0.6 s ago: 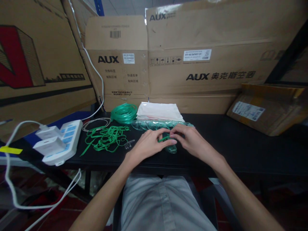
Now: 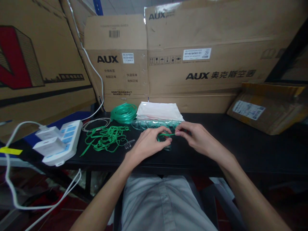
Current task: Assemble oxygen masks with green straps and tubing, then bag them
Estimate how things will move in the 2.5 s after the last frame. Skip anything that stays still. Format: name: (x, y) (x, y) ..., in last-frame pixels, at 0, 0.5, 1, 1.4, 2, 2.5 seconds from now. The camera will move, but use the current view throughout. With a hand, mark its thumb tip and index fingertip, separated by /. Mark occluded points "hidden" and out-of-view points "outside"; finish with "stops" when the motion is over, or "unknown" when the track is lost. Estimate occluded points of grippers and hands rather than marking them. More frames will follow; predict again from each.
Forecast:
clear oxygen mask with green strap: (165, 140) (163, 139) (165, 136) (169, 131) (171, 125) (167, 125)
left hand: (170, 140)/(171, 135) (167, 138)/(168, 134) (167, 135)/(167, 134) (171, 133)/(165, 131) (168, 125)/(165, 128) (166, 126)/(165, 128)
right hand: (178, 132)/(177, 136) (183, 130)/(182, 133) (176, 130)/(174, 132) (169, 126)/(167, 128) (173, 125)/(170, 121) (166, 129)/(164, 121)

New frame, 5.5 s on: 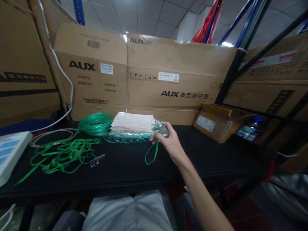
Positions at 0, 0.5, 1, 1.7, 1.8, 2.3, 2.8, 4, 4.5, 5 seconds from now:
clear oxygen mask with green strap: (160, 130) (163, 128) (165, 128) (162, 129) (162, 129) (163, 129) (171, 125) (148, 166) (151, 154) (155, 155)
coiled green tubing: hidden hidden (103, 123) (91, 117) (90, 113) (88, 93) (133, 132) (134, 163) (133, 170) (135, 170)
right hand: (154, 132)/(158, 125) (155, 131)/(159, 124) (157, 130)/(160, 124) (155, 131)/(158, 125) (155, 132)/(158, 125) (156, 131)/(159, 124) (164, 127)/(167, 122) (153, 175)/(145, 168) (149, 163)/(145, 154) (148, 167)/(147, 159)

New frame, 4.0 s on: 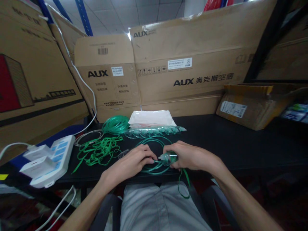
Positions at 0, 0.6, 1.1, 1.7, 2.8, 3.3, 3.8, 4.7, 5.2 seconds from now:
clear oxygen mask with green strap: (169, 158) (170, 146) (174, 147) (185, 136) (175, 142) (168, 141) (170, 141) (165, 142) (166, 141)
coiled green tubing: (155, 156) (155, 162) (157, 162) (160, 160) (164, 159) (160, 161) (160, 161) (158, 161) (157, 162)
left hand: (152, 160)/(156, 162) (152, 168)/(157, 170) (156, 173)/(155, 167) (172, 152)/(176, 146) (164, 148)/(162, 147) (157, 142)/(159, 140) stops
right hand: (175, 166)/(167, 161) (169, 155)/(165, 147) (169, 159)/(167, 152) (180, 147)/(175, 138) (168, 150)/(170, 145) (165, 148)/(164, 144) (166, 147)/(163, 142) (160, 148)/(159, 142) (160, 141)/(162, 145)

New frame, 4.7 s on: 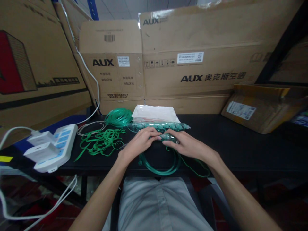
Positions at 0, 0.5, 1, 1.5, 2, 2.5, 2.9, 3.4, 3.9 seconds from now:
left hand: (160, 138)/(164, 136) (163, 137)/(165, 134) (162, 136)/(164, 135) (160, 135)/(163, 135) (161, 133)/(164, 133) (157, 133)/(162, 134) (160, 129)/(158, 139) (159, 132)/(161, 136) (153, 142)/(150, 133)
right hand: (164, 144)/(162, 138) (165, 136)/(166, 141) (166, 136)/(166, 140) (164, 135)/(166, 140) (166, 133)/(168, 138) (164, 135)/(162, 136) (164, 137)/(162, 133) (163, 133)/(164, 139) (165, 137)/(171, 134)

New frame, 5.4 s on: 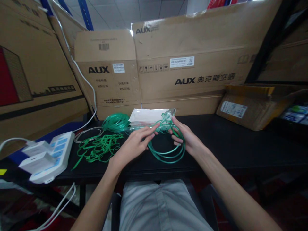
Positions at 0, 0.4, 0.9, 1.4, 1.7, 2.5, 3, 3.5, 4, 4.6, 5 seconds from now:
clear oxygen mask with green strap: (168, 119) (179, 118) (189, 114) (240, 106) (224, 108) (214, 123) (178, 142) (183, 143) (181, 139) stops
coiled green tubing: (166, 143) (169, 144) (180, 146) (208, 129) (198, 132) (207, 178) (188, 193) (193, 192) (185, 187) (180, 172) (183, 167)
white plastic packaging bag: hidden hidden hidden (153, 116) (152, 116) (155, 116) (168, 125) (169, 126) (172, 126) (171, 122) (174, 121)
left hand: (155, 135)/(161, 125) (159, 140)/(170, 130) (175, 140)/(180, 131) (176, 113)/(169, 115) (172, 119)/(168, 116) (162, 118)/(163, 115) (171, 132)/(175, 130) (176, 151)/(183, 148) (177, 160)/(183, 143) (170, 143)/(174, 138) (168, 139)/(173, 135)
right hand: (171, 118)/(169, 126) (167, 123)/(167, 121) (173, 119)/(175, 116) (213, 112)/(220, 107) (201, 116)/(206, 110) (189, 136)/(188, 130) (169, 161)/(163, 157) (173, 156)/(170, 163) (175, 152)/(173, 150) (188, 158)/(185, 156) (191, 149)/(189, 149)

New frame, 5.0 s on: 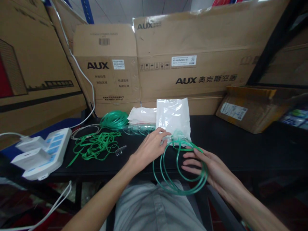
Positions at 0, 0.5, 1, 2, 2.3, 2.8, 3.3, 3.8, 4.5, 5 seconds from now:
clear oxygen mask with green strap: (179, 139) (180, 137) (196, 132) (202, 133) (202, 135) (196, 127) (202, 131) (208, 135) (204, 134) (203, 134)
coiled green tubing: (180, 168) (184, 167) (193, 161) (195, 166) (194, 167) (194, 158) (200, 161) (213, 167) (216, 166) (230, 159)
white plastic packaging bag: (173, 121) (175, 120) (183, 122) (191, 125) (189, 124) (195, 129) (199, 132) (213, 141) (210, 136) (209, 135)
left hand: (166, 139)/(172, 135) (172, 135)/(171, 136) (194, 132)/(192, 136) (205, 134)/(202, 136) (202, 133)/(202, 136) (204, 138)/(209, 138) (202, 147)/(207, 137) (204, 142)/(209, 139) (207, 150)/(208, 136) (197, 141)/(198, 144)
right hand: (189, 150)/(188, 150) (193, 148)/(189, 145) (205, 141)/(203, 137) (196, 143)/(199, 131) (195, 144)/(195, 134) (200, 136)/(204, 137) (204, 142)/(202, 139) (219, 152)/(217, 163) (226, 171)/(228, 188) (228, 166)/(229, 167)

